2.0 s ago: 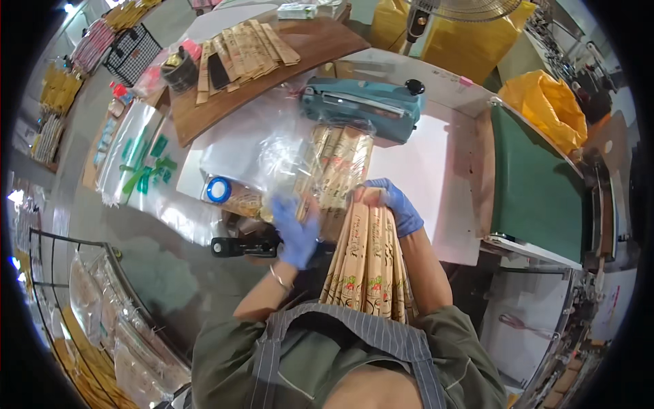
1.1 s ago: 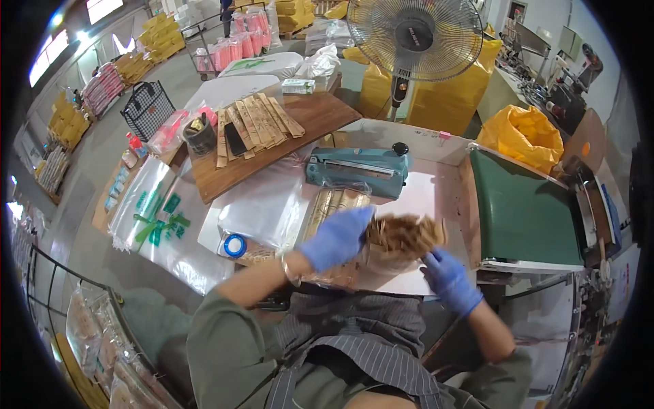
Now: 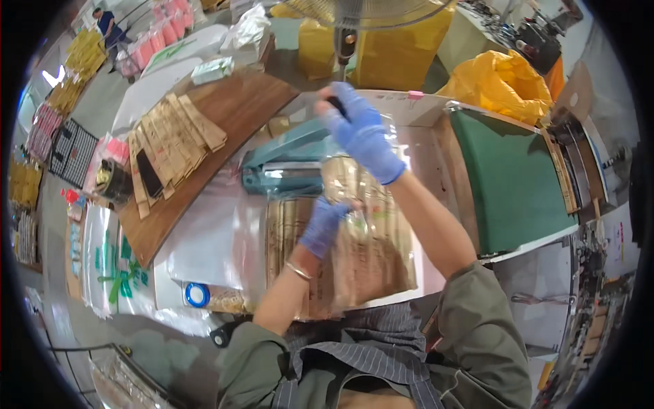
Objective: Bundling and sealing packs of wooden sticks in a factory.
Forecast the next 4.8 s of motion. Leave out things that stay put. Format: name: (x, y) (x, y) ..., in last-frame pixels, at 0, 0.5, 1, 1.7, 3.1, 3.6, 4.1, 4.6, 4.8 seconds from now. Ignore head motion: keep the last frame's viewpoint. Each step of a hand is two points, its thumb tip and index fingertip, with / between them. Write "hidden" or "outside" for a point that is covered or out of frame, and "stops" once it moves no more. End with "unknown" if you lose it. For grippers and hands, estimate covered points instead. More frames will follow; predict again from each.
bundle of paper-sleeved sticks: (368, 233) (300, 252) (300, 252) (300, 252) (300, 252) (300, 252) (304, 234) (263, 233) (258, 229)
small clear plastic bag: (368, 227) (300, 246) (300, 246) (300, 246) (300, 246) (300, 246) (304, 229) (264, 227) (260, 224)
sealed pack of sleeved sticks: (293, 251) (293, 251) (293, 251) (293, 251) (293, 251) (293, 251) (293, 251) (264, 286) (265, 284)
large clear bag with green print: (143, 286) (143, 286) (148, 294) (153, 295) (201, 366) (246, 382) (258, 355) (254, 367) (249, 363)
left hand: (360, 204)/(357, 194) (229, 281)/(215, 276) (186, 297)/(187, 301) (149, 293)/(153, 293) (213, 370)/(222, 381) (221, 353)/(214, 336) (217, 360)/(216, 346) (221, 383)/(203, 363) (213, 379)/(204, 369)
right hand: (332, 104)/(332, 103) (390, 130)/(384, 129) (435, 146)/(427, 142) (382, 232)/(375, 229) (239, 352)/(229, 349) (297, 357)/(272, 353) (329, 232)/(329, 225) (285, 226)/(285, 218) (280, 233)/(280, 225)

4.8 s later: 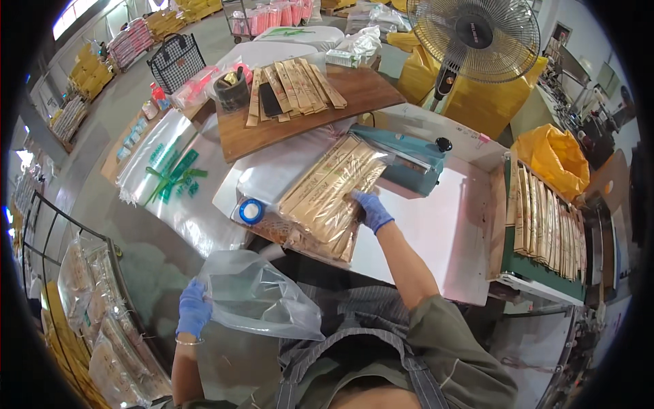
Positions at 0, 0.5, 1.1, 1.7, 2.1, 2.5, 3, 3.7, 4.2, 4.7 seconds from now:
bundle of paper-sleeved sticks: (331, 187) (355, 220) (246, 271) (265, 267) (244, 286) (234, 288) (227, 212) (201, 265) (196, 254) hidden
small clear plastic bag: (334, 184) (357, 216) (242, 266) (263, 262) (242, 282) (232, 286) (226, 210) (199, 262) (195, 251) hidden
sealed pack of sleeved sticks: (325, 223) (352, 261) (261, 288) (278, 282) (257, 301) (248, 269) (240, 235) hidden hidden hidden
large clear bag with green print: (261, 297) (255, 306) (211, 296) (220, 309) (221, 305) (207, 308) (216, 219) (209, 277) (236, 245) (231, 279)
left hand: (209, 300)/(206, 287) (210, 310)/(210, 290) (197, 284)/(200, 251) (214, 274)/(226, 228) (211, 227)/(205, 198) (312, 270)/(322, 250) (273, 323)/(267, 311) (302, 244)/(310, 222) (293, 318)/(296, 310) (316, 273)/(315, 270)
right hand: (349, 197)/(349, 193) (382, 227)/(378, 229) (283, 282)/(273, 258) (281, 291)/(272, 272) (268, 293)/(263, 281) (312, 297)/(308, 287) (251, 191)/(251, 185) (245, 246)/(248, 241) (254, 278)/(255, 273) (389, 198)/(392, 190)

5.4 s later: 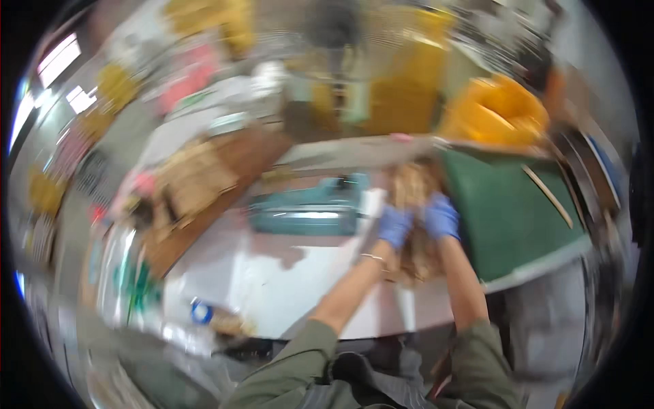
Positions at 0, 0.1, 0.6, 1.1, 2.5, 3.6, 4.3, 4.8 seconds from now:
bundle of paper-sleeved sticks: (416, 220) (430, 234) (408, 270) (341, 300) (289, 365) (284, 383) (323, 368) (330, 371)
small clear plastic bag: hidden hidden hidden hidden (239, 264) (261, 282) (329, 268) (342, 273)
left hand: (434, 214)/(423, 218) (440, 216)/(412, 212) (430, 243)/(405, 224) (390, 300)/(372, 206) (255, 273)/(252, 265) (281, 319)/(291, 303) (319, 311)/(329, 295) (316, 312)/(344, 287)
right hand: (440, 212)/(446, 214) (450, 214)/(452, 215) (436, 235)/(424, 234) (395, 298)/(425, 217) (325, 301)/(319, 303) (292, 309)/(287, 299) (332, 306)/(342, 285) (324, 319)/(343, 282)

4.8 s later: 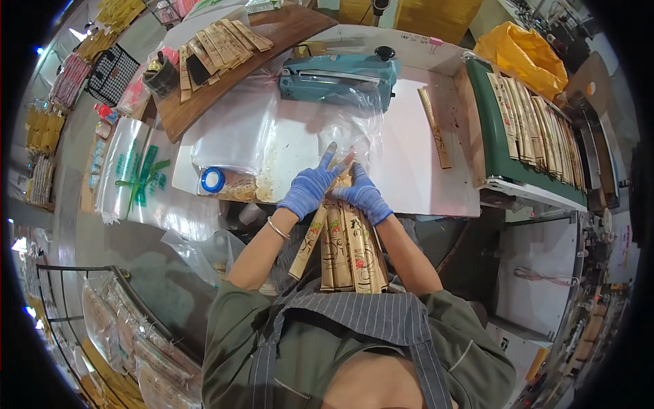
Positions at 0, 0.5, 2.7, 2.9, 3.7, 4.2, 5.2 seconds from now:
teal heat sealer with lever: (338, 82) (338, 82) (354, 71) (348, 71) stops
bundle of paper-sleeved sticks: (345, 237) (353, 223) (360, 124) (337, 132) (312, 153) stops
small clear plastic bag: (350, 138) (353, 205) (360, 119) (336, 128) (313, 148) stops
bundle of paper-sleeved sticks: (536, 128) (536, 128) (536, 128) (536, 128) (536, 128) (536, 128) (436, 115)
small clear plastic bag: hidden hidden hidden (233, 129) (251, 110) (303, 107) (282, 127)
left hand: (321, 185)/(352, 153) (325, 268)/(353, 262) (318, 165)/(318, 158) (242, 144)/(239, 140) (269, 123)/(262, 117) (283, 150)/(285, 122) (422, 95)/(402, 95)
right hand: (329, 191)/(348, 154) (378, 260)/(384, 234) (397, 54)/(397, 53) (343, 115)/(345, 100) (290, 132)/(292, 137) (344, 104)/(360, 89) (442, 98)/(457, 99)

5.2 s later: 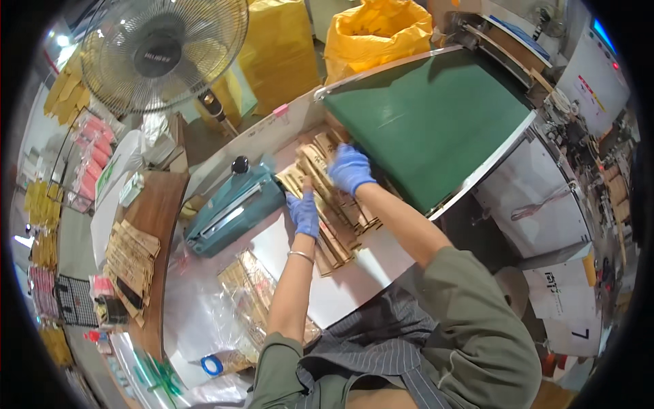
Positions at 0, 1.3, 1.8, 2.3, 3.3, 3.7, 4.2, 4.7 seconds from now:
teal heat sealer with lever: (235, 208) (235, 208) (235, 208) (235, 208) (235, 208) (222, 218) (237, 209) (234, 224)
bundle of paper-sleeved sticks: (261, 302) (261, 302) (261, 302) (261, 302) (261, 302) (261, 302) (264, 320) (268, 338)
small clear plastic bag: (259, 298) (259, 298) (259, 298) (259, 298) (259, 298) (259, 298) (261, 316) (265, 334)
bundle of paper-sleeved sticks: (329, 202) (263, 328) (304, 385) (322, 356) (270, 318) (267, 267) (266, 275) (253, 318)
small clear plastic bag: (225, 312) (225, 312) (221, 319) (315, 320) (297, 272) (283, 254) (267, 269) (259, 311)
left hand: (309, 180)/(296, 185) (311, 302)/(279, 256) (232, 333)/(218, 328) (335, 369)/(336, 356) (314, 279)/(300, 252) (250, 230)/(256, 228) (237, 235)/(249, 227) (260, 318)/(254, 309)
right hand: (328, 166)/(343, 150) (282, 295)/(260, 239) (265, 323)/(260, 328) (353, 339)/(343, 330) (269, 233)/(271, 232) (220, 171)/(223, 169) (256, 175)/(253, 175) (269, 324)/(281, 293)

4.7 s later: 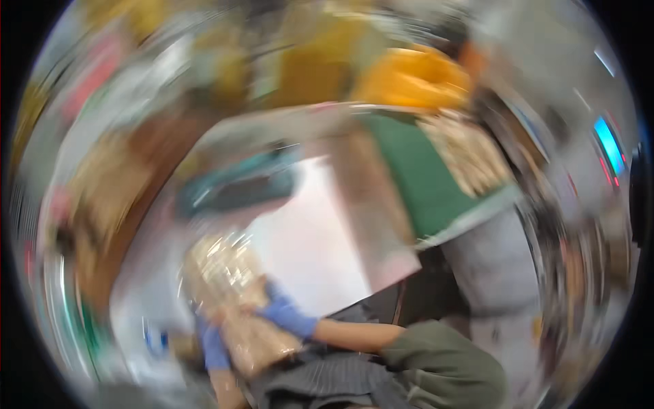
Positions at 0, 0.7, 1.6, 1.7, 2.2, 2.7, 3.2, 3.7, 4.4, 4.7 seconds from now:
large clear bag with green print: hidden (217, 403) outside (232, 407) (233, 398) outside outside outside (225, 406) (225, 406)
bundle of paper-sleeved sticks: (245, 322) outside outside outside outside outside outside hidden hidden hidden
small clear plastic bag: (243, 317) outside outside hidden outside outside outside hidden hidden hidden
bundle of paper-sleeved sticks: (237, 297) (133, 384) outside outside (216, 408) outside outside outside (233, 403) (233, 403)
small clear plastic bag: (235, 290) (127, 398) outside outside outside outside outside outside (233, 402) (233, 402)
small clear plastic bag: hidden hidden hidden hidden hidden hidden hidden (162, 296) (166, 274) (181, 268)
left hand: (230, 298)/(223, 286) (142, 387)/(136, 390) outside outside outside outside outside (166, 353)/(159, 346) (167, 291)/(171, 298) (178, 290)/(176, 287)
right hand: (251, 307)/(266, 278) (179, 405)/(142, 367) (202, 408)/(180, 402) outside (245, 400)/(230, 394) (241, 403)/(235, 399) (258, 398)/(246, 391) outside/(232, 395) (240, 283)/(240, 282) (233, 280)/(236, 279)

